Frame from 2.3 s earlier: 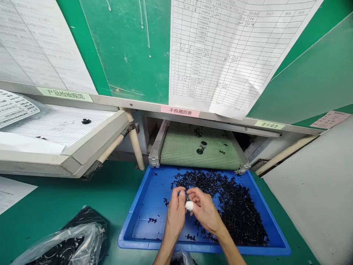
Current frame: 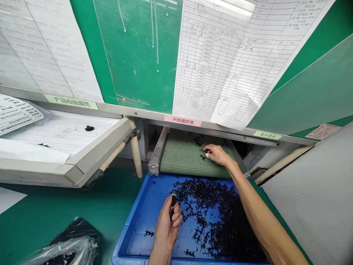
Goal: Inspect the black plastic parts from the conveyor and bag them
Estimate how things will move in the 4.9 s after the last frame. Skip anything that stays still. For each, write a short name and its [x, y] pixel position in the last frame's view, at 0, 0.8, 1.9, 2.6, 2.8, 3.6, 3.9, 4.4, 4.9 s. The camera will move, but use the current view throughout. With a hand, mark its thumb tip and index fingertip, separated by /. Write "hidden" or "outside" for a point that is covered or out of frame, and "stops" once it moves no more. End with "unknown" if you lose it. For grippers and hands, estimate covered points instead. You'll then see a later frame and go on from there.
stack of black plastic discs: [173, 205] [175, 206] [175, 208] [182, 213] [181, 213] [175, 214] [177, 215] [179, 214] [176, 211]
black plastic disc: [207, 152] [183, 202] hidden hidden hidden hidden hidden hidden hidden
black plastic disc: [199, 144] [199, 144] [200, 143] [183, 202] [184, 203] hidden hidden hidden hidden
left hand: [172, 197]/[175, 196] [184, 199]/[184, 201] [175, 199]/[176, 196] [182, 197]/[183, 204] [182, 197]/[184, 199] [177, 197]/[178, 197] [180, 198]/[182, 196] [182, 198]/[184, 199] [179, 197]/[179, 198]
right hand: [209, 155]/[202, 152] [190, 202]/[180, 201] [204, 148]/[201, 145] [187, 199]/[178, 199] [190, 196]/[181, 198] [201, 147]/[198, 144] [193, 175]/[188, 172] [190, 198]/[179, 197] [203, 160]/[195, 157]

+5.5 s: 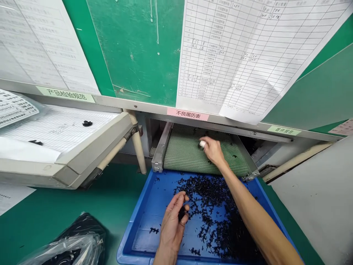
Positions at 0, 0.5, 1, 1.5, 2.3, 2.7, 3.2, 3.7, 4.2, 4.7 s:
stack of black plastic discs: [181, 211] [186, 212] [184, 212] [187, 207] [186, 210] [191, 211] [180, 210] [179, 210] [180, 210] [186, 211]
black plastic disc: hidden hidden hidden hidden [219, 164] [194, 195] hidden hidden hidden hidden
black plastic disc: hidden hidden hidden hidden hidden hidden hidden hidden [228, 155] [205, 188]
left hand: [184, 196]/[184, 192] [187, 196]/[188, 199] [188, 196]/[187, 197] [188, 196]/[188, 192] [188, 199]/[188, 198] [190, 197]/[194, 195] [184, 198]/[182, 196] [182, 198]/[181, 196] [183, 200]/[183, 194] [189, 198]/[191, 195]
right hand: [205, 146]/[198, 143] [193, 197]/[183, 196] [205, 189]/[195, 190] unknown

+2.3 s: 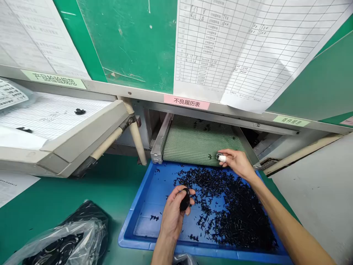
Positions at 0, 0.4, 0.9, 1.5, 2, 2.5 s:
black plastic disc: [219, 157] [192, 186] hidden hidden hidden hidden
black plastic disc: hidden hidden hidden hidden [229, 147] [204, 179]
right hand: [222, 157]/[217, 152] [198, 182]/[190, 183] [215, 124]/[212, 122] [209, 117]/[210, 115] [234, 150]/[227, 142] [211, 179]/[201, 176]

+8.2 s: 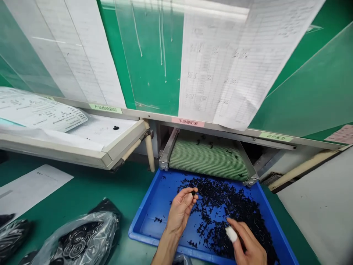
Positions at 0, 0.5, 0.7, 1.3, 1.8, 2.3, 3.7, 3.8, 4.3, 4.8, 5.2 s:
small black plastic part: [193, 193] [188, 194] [189, 196] [190, 196] [190, 196] [185, 193] hidden hidden hidden hidden hidden
thin trimming knife: [227, 219] [196, 202] [210, 218] [210, 218] [203, 212] [240, 180] hidden hidden [210, 212] [199, 207] [210, 189]
left hand: [193, 194]/[192, 190] [189, 196]/[189, 191] [189, 196]/[189, 191] [191, 199]/[190, 193] [192, 199]/[191, 195] [184, 197]/[182, 191] [187, 195]/[190, 190] [188, 196]/[190, 191] [188, 195]/[190, 193] [187, 195]/[190, 193] [186, 193]/[189, 192]
right hand: [230, 228]/[223, 219] [201, 208]/[195, 202] [201, 207]/[195, 202] [201, 206]/[194, 201] [200, 206]/[195, 203] [222, 161]/[218, 159] [203, 206]/[196, 193] [203, 207]/[195, 197] [197, 205]/[189, 197] [193, 202]/[189, 207] [210, 191]/[206, 191]

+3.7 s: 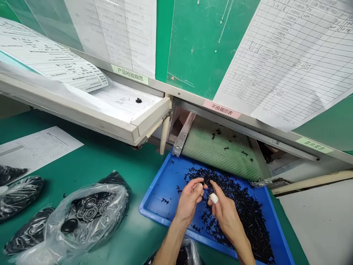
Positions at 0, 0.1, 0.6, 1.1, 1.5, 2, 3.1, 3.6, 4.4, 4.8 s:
thin trimming knife: hidden hidden [224, 205] [211, 198] [222, 183] hidden hidden [222, 208] [216, 206] [220, 212]
small black plastic part: [203, 184] [203, 184] [202, 184] [201, 184] [199, 182] [195, 184] hidden hidden hidden hidden
small black plastic part: hidden hidden hidden hidden hidden [233, 138] [201, 185] [200, 182] [201, 184] [202, 185]
left hand: [203, 185]/[204, 180] [203, 186]/[204, 182] [203, 185]/[203, 183] [202, 184]/[203, 183] [201, 183]/[201, 182] [196, 183]/[196, 180] [200, 184]/[201, 180] [201, 183]/[200, 178] [204, 187]/[200, 183] [205, 187]/[200, 184]
right hand: [216, 198]/[209, 184] [216, 199]/[207, 188] [211, 196]/[202, 186] [206, 193]/[200, 196] [223, 185]/[217, 184] [236, 138]/[235, 136] [217, 196]/[212, 180] [213, 198]/[205, 187] [211, 196]/[201, 187] [210, 196]/[202, 192]

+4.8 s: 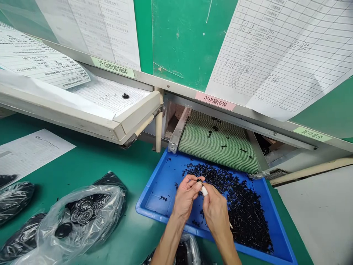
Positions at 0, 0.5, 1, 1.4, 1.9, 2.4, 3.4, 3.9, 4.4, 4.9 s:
thin trimming knife: [217, 206] [217, 180] [239, 152] [229, 166] [212, 190] [213, 191] [215, 193] hidden hidden hidden
small black plastic part: hidden hidden hidden [217, 128] [197, 180] [199, 182] [201, 185] [192, 187] hidden hidden
small black plastic part: hidden hidden hidden hidden hidden hidden hidden hidden [211, 138] [197, 180]
left hand: [201, 183]/[197, 180] [198, 178]/[195, 178] [207, 187]/[207, 186] [200, 181]/[200, 181] [198, 180]/[199, 175] [201, 183]/[202, 178] [205, 185]/[208, 183] [196, 179]/[196, 180] [195, 177]/[197, 177] [195, 179]/[199, 176]
right hand: [207, 191]/[199, 187] [218, 180]/[211, 175] [225, 138]/[219, 135] [221, 132]/[216, 130] [201, 178]/[198, 176] [213, 193]/[203, 181] [213, 192]/[205, 190] [226, 153]/[218, 148] [216, 141]/[210, 140] [206, 188]/[195, 176]

